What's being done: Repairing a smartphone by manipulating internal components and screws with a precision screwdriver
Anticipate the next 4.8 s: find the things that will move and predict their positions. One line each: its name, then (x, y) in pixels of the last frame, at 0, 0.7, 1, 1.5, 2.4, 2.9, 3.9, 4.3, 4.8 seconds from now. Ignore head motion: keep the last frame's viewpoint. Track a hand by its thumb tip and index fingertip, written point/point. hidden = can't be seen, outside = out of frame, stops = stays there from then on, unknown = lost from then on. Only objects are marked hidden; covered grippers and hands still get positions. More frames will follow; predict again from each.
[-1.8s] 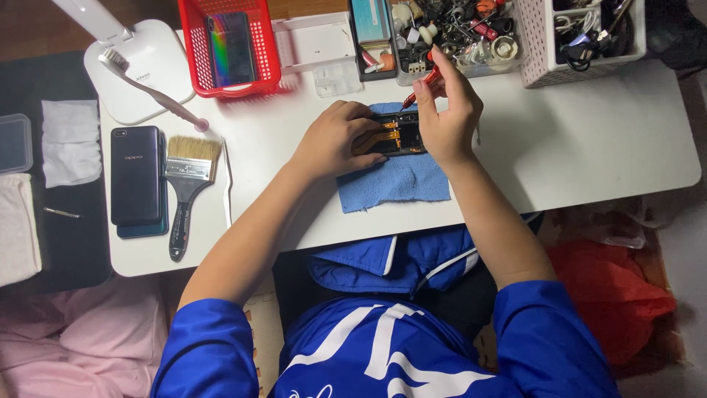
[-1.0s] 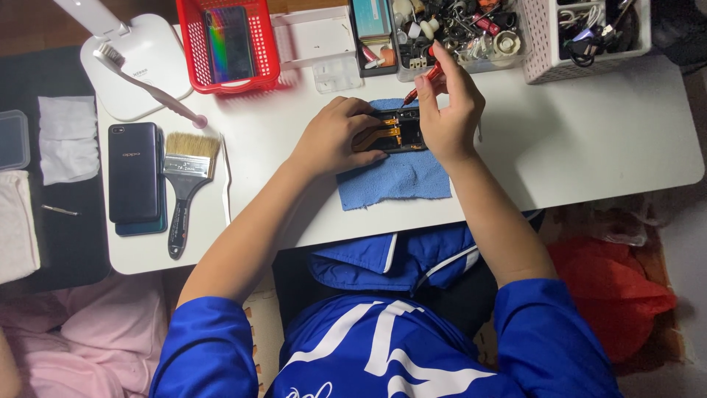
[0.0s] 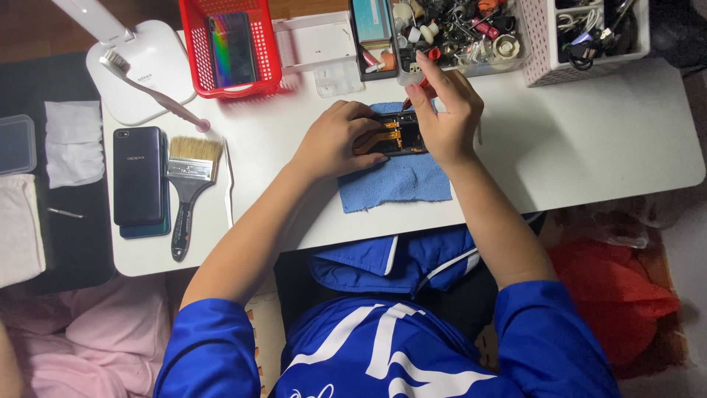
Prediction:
red precision screwdriver: (416, 94) (418, 88) (420, 90) (421, 87) (425, 85) (432, 85) (444, 82) stops
left hand: (382, 160)/(380, 125) (383, 160)/(381, 124) (382, 160)/(381, 124) (383, 160)/(381, 124) (384, 159)/(381, 124) (386, 151)/(384, 119) (395, 114)/(393, 113) (396, 116)/(395, 113) (396, 116)/(389, 116)
right hand: (413, 82)/(422, 56) (424, 80)/(427, 48) (429, 78)/(434, 49) (418, 81)/(427, 53) (426, 78)/(438, 49) (437, 75)/(446, 46) (450, 69)/(461, 40) stops

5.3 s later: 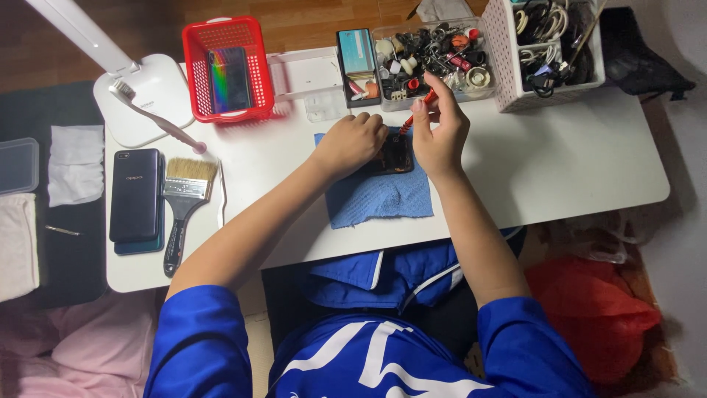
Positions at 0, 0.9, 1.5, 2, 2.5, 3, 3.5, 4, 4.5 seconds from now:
left hand: (383, 138)/(377, 135) (381, 134)/(374, 127) (309, 106)/(303, 109) (309, 112)/(305, 117) (313, 130)/(308, 131) (308, 131)/(308, 129) (305, 121)/(310, 117) stops

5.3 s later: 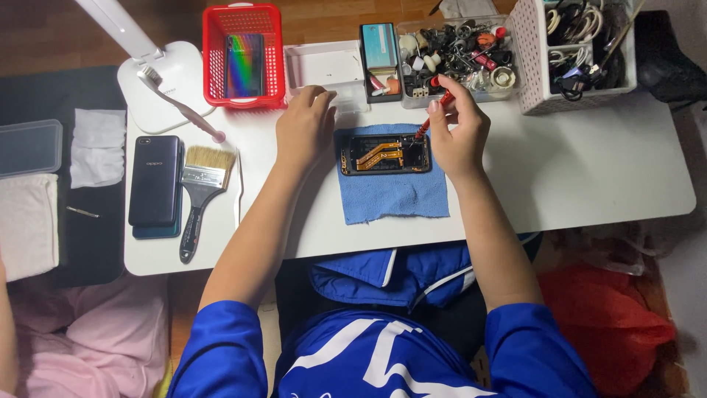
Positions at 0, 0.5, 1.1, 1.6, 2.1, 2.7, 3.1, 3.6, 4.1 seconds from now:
red precision screwdriver: (434, 114) (433, 112) (432, 113) (433, 113) (438, 111) (441, 112) (440, 111) (423, 112) (418, 114)
opened black smartphone with orange flex cables: (386, 154) (386, 154) (386, 154) (386, 154) (386, 154) (384, 146) (379, 142) stops
left hand: (331, 108)/(333, 94) (336, 117)/(332, 91) (335, 115)/(329, 95) (337, 114)/(331, 92) (361, 123)/(353, 94) (391, 171)/(377, 124) (386, 165)/(370, 121) stops
right hand: (437, 100)/(442, 78) (437, 99)/(440, 79) (435, 100)/(438, 79) (435, 101)/(439, 79) (440, 98)/(446, 77) (445, 97)/(449, 76) (445, 97)/(449, 76) (426, 102)/(435, 83) (422, 104)/(429, 83)

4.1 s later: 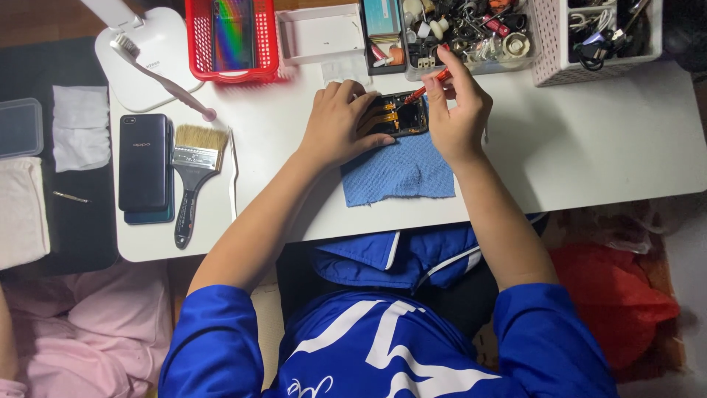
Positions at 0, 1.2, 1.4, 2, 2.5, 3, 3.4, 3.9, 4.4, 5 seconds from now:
red precision screwdriver: (426, 87) (423, 88) (422, 88) (423, 88) (415, 88) (408, 88) stops
right hand: (431, 75)/(440, 51) (430, 76)/(441, 47) (430, 75)/(440, 48) (430, 76)/(440, 49) (419, 78)/(422, 56) (414, 71)/(410, 47) (416, 73)/(415, 45) (416, 75)/(414, 43) (417, 78)/(417, 44) (402, 86)/(410, 54)

